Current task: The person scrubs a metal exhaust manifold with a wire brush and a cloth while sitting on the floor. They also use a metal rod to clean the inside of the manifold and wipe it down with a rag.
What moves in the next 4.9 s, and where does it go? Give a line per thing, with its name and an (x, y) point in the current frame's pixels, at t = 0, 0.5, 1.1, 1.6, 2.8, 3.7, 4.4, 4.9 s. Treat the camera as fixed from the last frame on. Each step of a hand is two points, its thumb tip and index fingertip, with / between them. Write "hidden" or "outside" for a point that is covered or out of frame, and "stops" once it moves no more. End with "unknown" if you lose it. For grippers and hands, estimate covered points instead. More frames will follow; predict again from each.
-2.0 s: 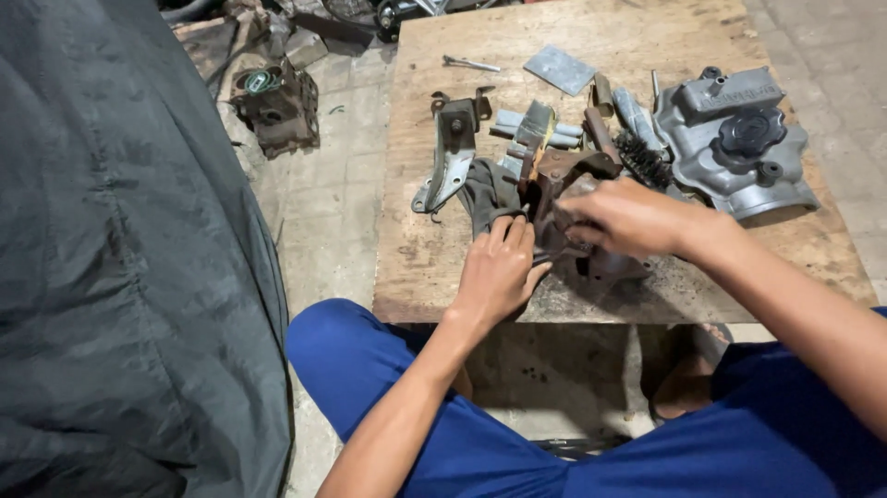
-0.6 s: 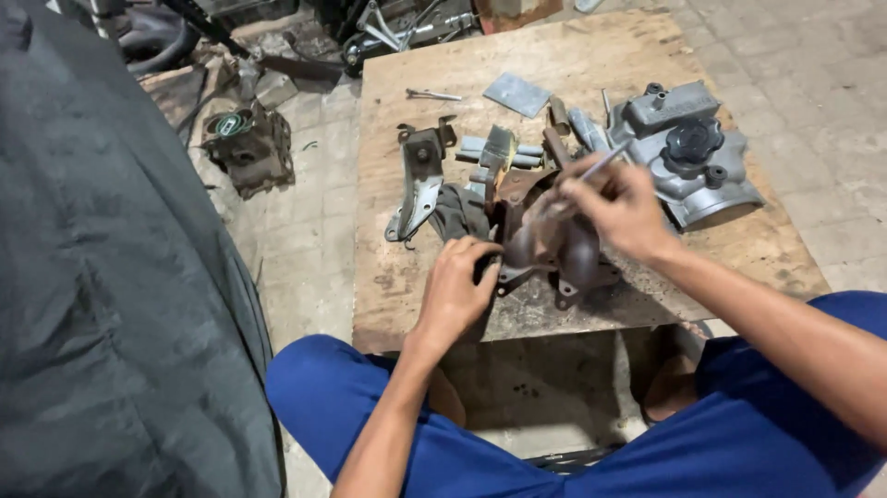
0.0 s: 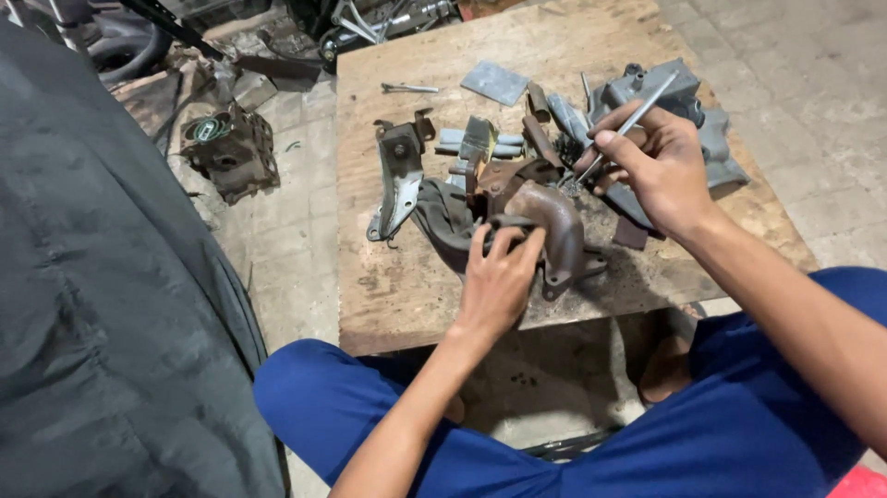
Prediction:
thin metal rod with wire brush tip: (626, 127) (615, 130) (625, 140) (614, 148) (646, 130) (645, 138) (633, 151) (630, 157)
left hand: (525, 256)/(536, 233) (526, 266)/(538, 246) (489, 276)/(497, 261) (522, 252)/(522, 237) (518, 276)/(538, 257) (510, 286)/(539, 263) (520, 272)/(531, 255) (514, 300)/(540, 277)
right hand: (602, 134)/(599, 130) (591, 143)/(586, 138) (601, 152)/(597, 146) (588, 162)/(583, 157) (617, 145)/(614, 137) (618, 156)/(614, 143) (607, 167)/(602, 157) (605, 174)/(601, 163)

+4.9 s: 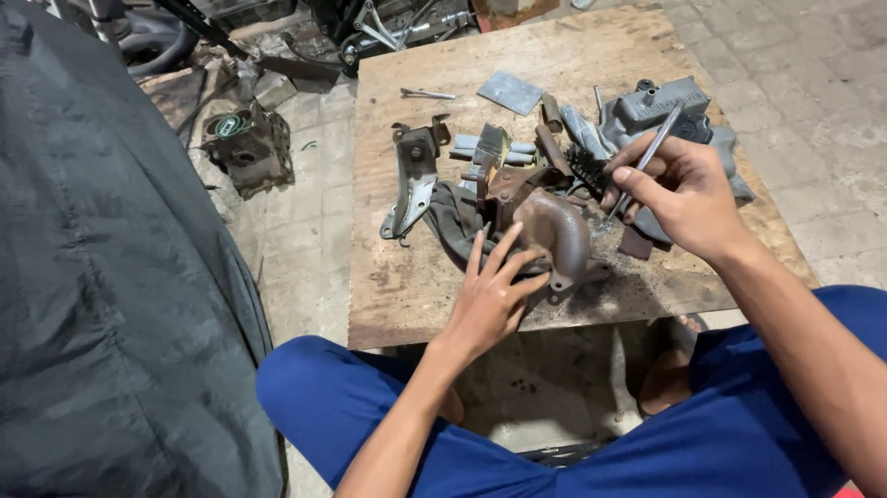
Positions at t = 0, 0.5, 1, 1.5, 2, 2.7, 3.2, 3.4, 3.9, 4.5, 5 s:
thin metal rod with wire brush tip: (644, 162) (632, 193) (609, 245) (629, 257) (643, 266) stops
left hand: (522, 299)/(549, 277) (472, 287)/(473, 282) (507, 284)/(486, 253) (509, 282)/(487, 256) (516, 275)/(488, 253) stops
right hand: (620, 178)/(616, 166) (616, 174)/(602, 197) (590, 225)/(580, 252) (617, 249)/(596, 232) (626, 254)/(620, 271) (632, 247)/(622, 261) (636, 249)/(624, 264) (635, 250)/(621, 264) (633, 252)/(620, 265) (633, 256)/(619, 269) (633, 251)/(615, 262)

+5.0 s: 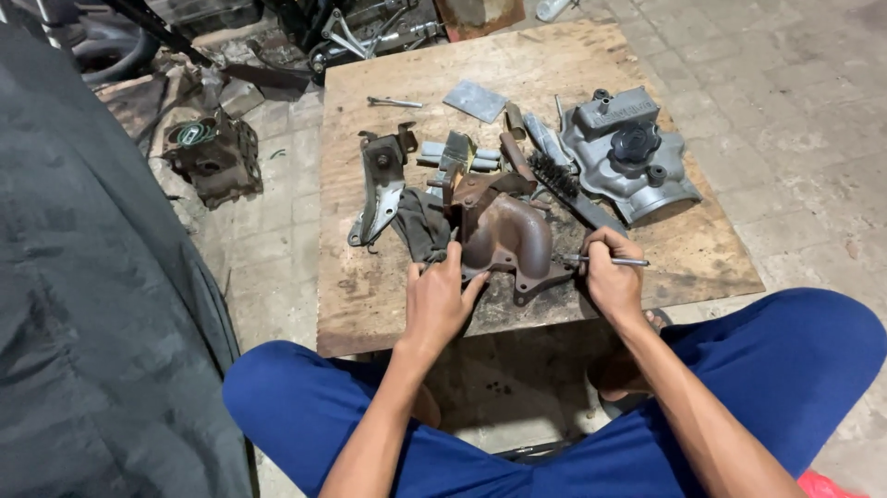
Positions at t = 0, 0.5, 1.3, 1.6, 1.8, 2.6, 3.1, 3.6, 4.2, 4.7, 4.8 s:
thin metal rod with wire brush tip: (606, 260) (605, 266) (609, 260) (607, 264) (605, 261) (608, 265) (608, 260) (603, 268) (632, 250) (621, 252) (618, 262)
right hand: (594, 248)/(578, 259) (589, 257)/(579, 270) (596, 250)/(584, 260) (590, 252)/(580, 266) (591, 248)/(578, 262) (590, 253)/(579, 267) (592, 246)/(579, 258) (584, 257)/(576, 273) (630, 220)/(611, 216) (594, 243)/(582, 240) (593, 251)/(584, 249)

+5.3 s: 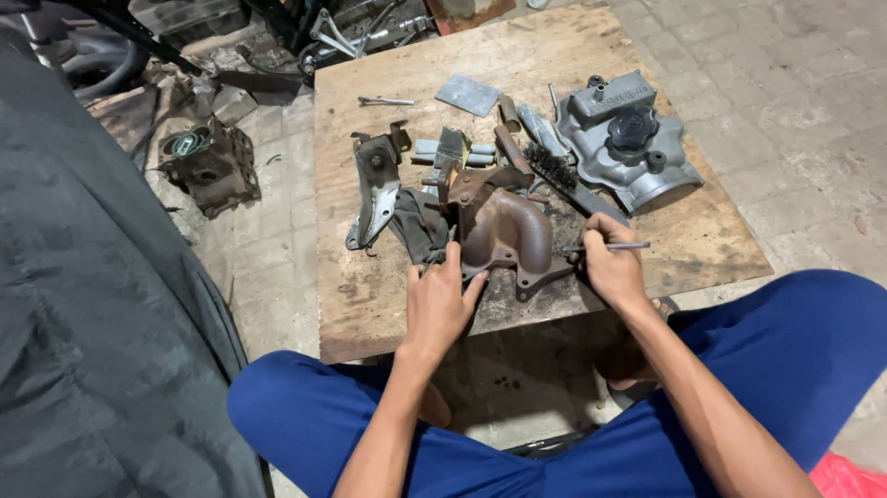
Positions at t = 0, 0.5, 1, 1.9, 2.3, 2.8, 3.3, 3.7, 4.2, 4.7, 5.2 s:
right hand: (588, 238)/(574, 246) (589, 245)/(579, 258) (588, 243)/(576, 254) (586, 246)/(574, 260) (586, 252)/(575, 267) (587, 238)/(575, 249) (587, 246)/(578, 259) (590, 247)/(578, 259) (589, 244)/(577, 257) (588, 244)/(577, 255) (584, 239)/(572, 250)

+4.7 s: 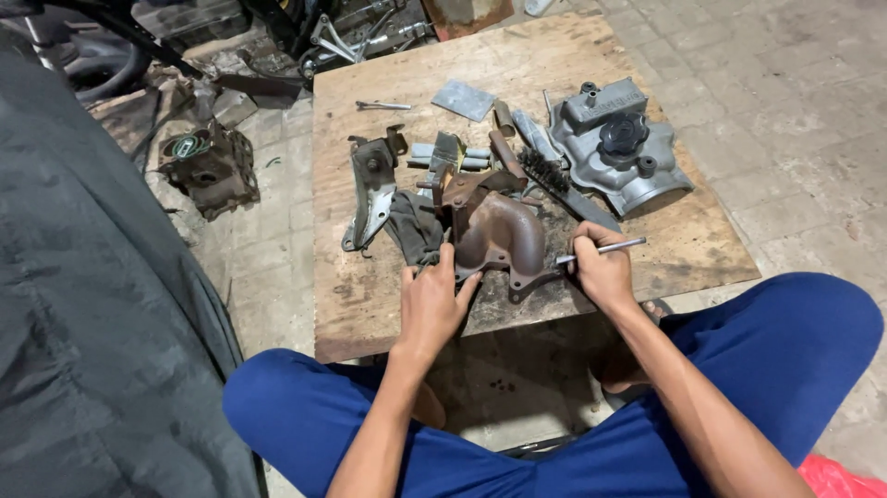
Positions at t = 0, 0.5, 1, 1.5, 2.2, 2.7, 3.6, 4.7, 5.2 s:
thin metal rod with wire brush tip: (600, 250) (597, 252) (600, 255) (599, 254) (599, 252) (670, 252) (656, 210) (606, 265) (608, 262)
right hand: (580, 246)/(568, 257) (575, 241)/(563, 252) (578, 250)/(567, 263) (575, 244)/(565, 256) (578, 243)/(566, 255) (678, 214)/(638, 221) (660, 201)/(657, 203) (593, 254)/(579, 261) (601, 250)/(588, 258)

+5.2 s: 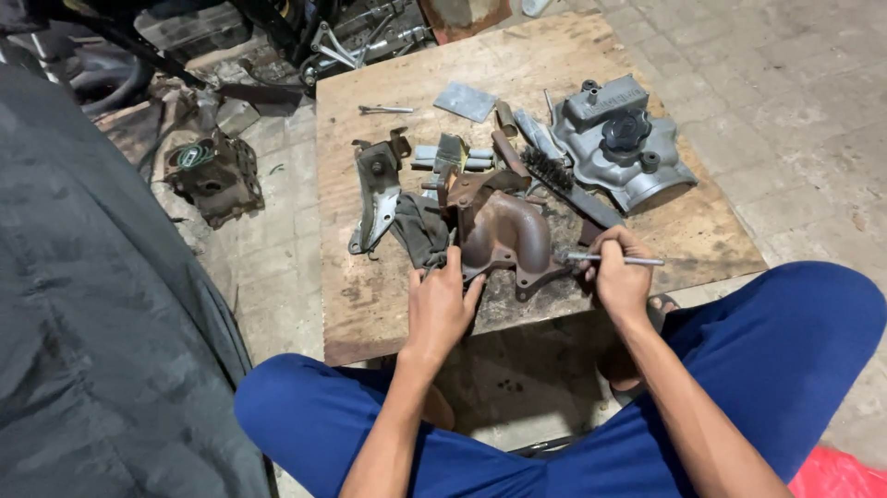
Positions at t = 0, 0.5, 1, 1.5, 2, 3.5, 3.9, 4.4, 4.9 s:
thin metal rod with wire brush tip: (614, 259) (601, 262) (601, 272) (606, 274) (602, 276) (591, 282) (587, 282) (601, 265) (600, 269)
right hand: (607, 247)/(594, 255) (591, 250)/(577, 254) (586, 259)/(576, 271) (595, 259)/(582, 267) (588, 258)/(571, 264) (577, 261)/(569, 278) stops

